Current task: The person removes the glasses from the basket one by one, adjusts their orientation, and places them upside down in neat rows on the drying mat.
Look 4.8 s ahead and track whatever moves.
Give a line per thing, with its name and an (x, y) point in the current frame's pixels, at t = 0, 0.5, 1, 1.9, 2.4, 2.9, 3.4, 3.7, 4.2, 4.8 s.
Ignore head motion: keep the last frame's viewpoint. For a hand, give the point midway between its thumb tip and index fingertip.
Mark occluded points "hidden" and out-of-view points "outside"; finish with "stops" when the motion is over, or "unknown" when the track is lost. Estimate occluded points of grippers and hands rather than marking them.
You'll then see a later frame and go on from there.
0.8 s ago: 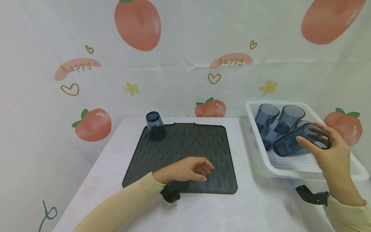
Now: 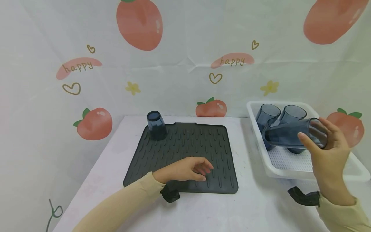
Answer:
blue translucent glass: (296, 134) (286, 135) (272, 140) (253, 149) (244, 154) (238, 157) (234, 159) (232, 159) stops
left hand: (207, 176) (207, 176) (207, 177) (208, 176) (208, 171) (213, 160) (221, 161) stops
right hand: (309, 127) (301, 129) (285, 135) (262, 144) (252, 149) (246, 152) (242, 153) stops

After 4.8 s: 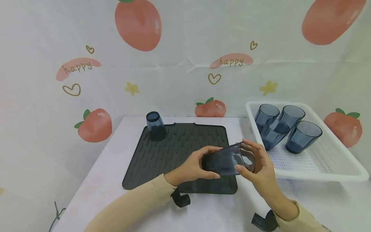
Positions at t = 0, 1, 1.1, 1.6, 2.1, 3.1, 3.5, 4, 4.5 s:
blue translucent glass: (228, 160) (220, 158) (219, 158) (214, 157) (211, 154) (208, 149) (204, 148) (200, 140) (194, 132)
left hand: (219, 164) (208, 156) (206, 155) (203, 150) (201, 149) (200, 145) (199, 142) (195, 132) (192, 124)
right hand: (239, 154) (235, 158) (235, 158) (237, 158) (237, 159) (228, 179) stops

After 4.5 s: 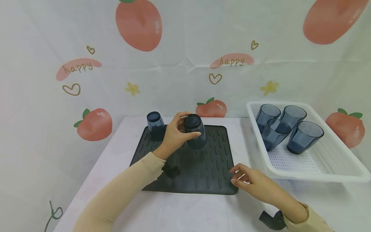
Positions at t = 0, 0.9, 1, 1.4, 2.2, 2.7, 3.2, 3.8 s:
blue translucent glass: (195, 131) (187, 123) (186, 123) (185, 123) (185, 125) stops
left hand: (193, 124) (185, 114) (185, 114) (184, 115) (185, 116) (186, 118) stops

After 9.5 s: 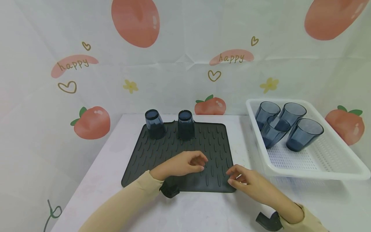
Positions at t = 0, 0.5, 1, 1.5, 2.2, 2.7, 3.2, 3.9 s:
right hand: (226, 180) (225, 180) (228, 174) (249, 148) (297, 103) (312, 98) (316, 102) (313, 111)

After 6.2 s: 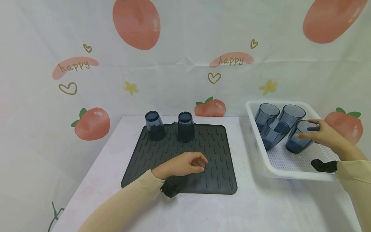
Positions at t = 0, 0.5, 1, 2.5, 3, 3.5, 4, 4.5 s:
blue translucent glass: (302, 136) (302, 136) (304, 137) (315, 122) (322, 118) (314, 117) (298, 118) (280, 123)
right hand: (305, 128) (304, 127) (306, 127) (327, 111) (333, 108) (328, 108) (308, 112) (289, 117)

